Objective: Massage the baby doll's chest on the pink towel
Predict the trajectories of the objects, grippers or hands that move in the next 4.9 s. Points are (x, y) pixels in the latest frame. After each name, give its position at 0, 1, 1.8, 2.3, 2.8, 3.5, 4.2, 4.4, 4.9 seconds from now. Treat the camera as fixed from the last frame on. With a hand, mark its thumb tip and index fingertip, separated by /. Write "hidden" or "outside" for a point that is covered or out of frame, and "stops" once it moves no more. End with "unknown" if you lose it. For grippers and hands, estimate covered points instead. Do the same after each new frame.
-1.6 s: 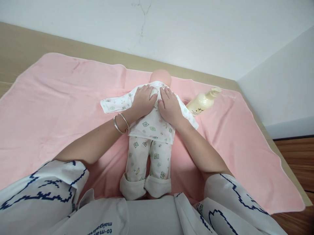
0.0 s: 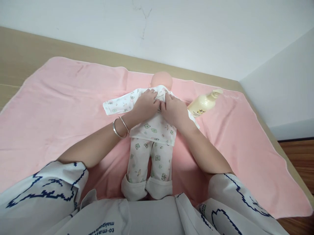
left hand: (155, 99)/(157, 103) (156, 96)/(156, 97) (156, 99)/(158, 103) (155, 97)/(158, 93) (155, 96)/(158, 93) (154, 96)/(156, 98) (157, 100)/(159, 105) (156, 98)/(158, 95) (155, 98)/(157, 91)
right hand: (162, 101)/(163, 97) (160, 103)/(158, 96) (162, 98)/(165, 91) (160, 101)/(162, 91) (160, 100)/(162, 89) (160, 101)/(159, 92) (160, 98)/(164, 89) (160, 99)/(164, 89) (161, 100)/(164, 92)

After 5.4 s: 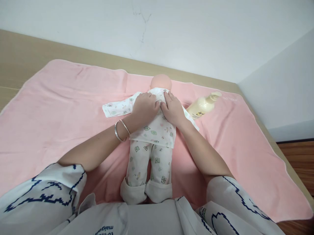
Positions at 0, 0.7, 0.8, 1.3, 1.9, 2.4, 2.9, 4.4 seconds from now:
left hand: (156, 101)/(155, 105) (154, 98)/(156, 94) (154, 98)/(156, 93) (154, 97)/(157, 95) (154, 98)/(157, 96) (154, 99)/(157, 94) (153, 98)/(156, 95) (202, 85)/(210, 85)
right hand: (161, 101)/(163, 91) (160, 103)/(159, 92) (160, 102)/(161, 91) (157, 107)/(153, 96) (161, 104)/(154, 91) (160, 104)/(156, 91) (157, 106)/(152, 95) (209, 76)/(202, 73)

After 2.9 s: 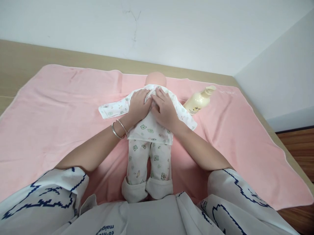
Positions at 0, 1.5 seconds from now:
left hand: (149, 97)/(152, 93) (196, 80)/(205, 79)
right hand: (153, 104)/(148, 94) (202, 70)/(196, 68)

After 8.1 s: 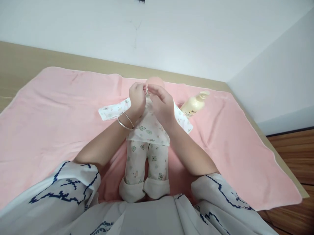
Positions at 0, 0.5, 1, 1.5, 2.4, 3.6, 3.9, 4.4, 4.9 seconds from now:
left hand: (140, 81)/(146, 89) (145, 96)/(151, 94) (147, 100)/(151, 95) (144, 100)/(150, 95) (144, 99)/(149, 95) (145, 99)/(147, 92) (145, 98)/(147, 92) (149, 98)/(149, 95) (149, 99)/(149, 100)
right hand: (143, 93)/(141, 81) (151, 103)/(143, 97) (151, 105)/(150, 95) (146, 114)/(144, 100) (151, 106)/(153, 92) (152, 104)/(156, 92) (147, 113)/(151, 99) (153, 102)/(160, 94) (154, 107)/(155, 106)

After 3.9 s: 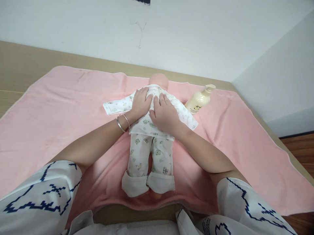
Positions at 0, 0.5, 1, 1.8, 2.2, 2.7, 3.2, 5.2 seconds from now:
left hand: (149, 94)/(151, 89) (153, 93)/(153, 91) (153, 94)/(153, 96) (155, 98)/(156, 102) (151, 94)/(153, 92) (153, 98)/(155, 97) (152, 95)/(152, 97) unknown
right hand: (151, 108)/(155, 95) (157, 98)/(164, 90) (158, 102)/(158, 102) (160, 95)/(161, 96) (156, 104)/(154, 97) (156, 99)/(158, 88) (158, 98)/(159, 94) (155, 104)/(151, 94)

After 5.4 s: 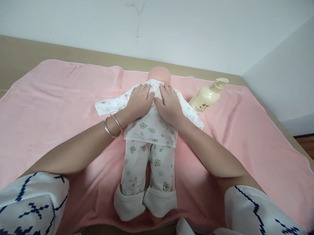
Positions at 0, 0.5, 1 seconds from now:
left hand: (151, 91)/(152, 90) (148, 90)/(149, 97) (149, 91)/(154, 95)
right hand: (156, 96)/(158, 84) (152, 106)/(152, 91) (152, 104)/(150, 88)

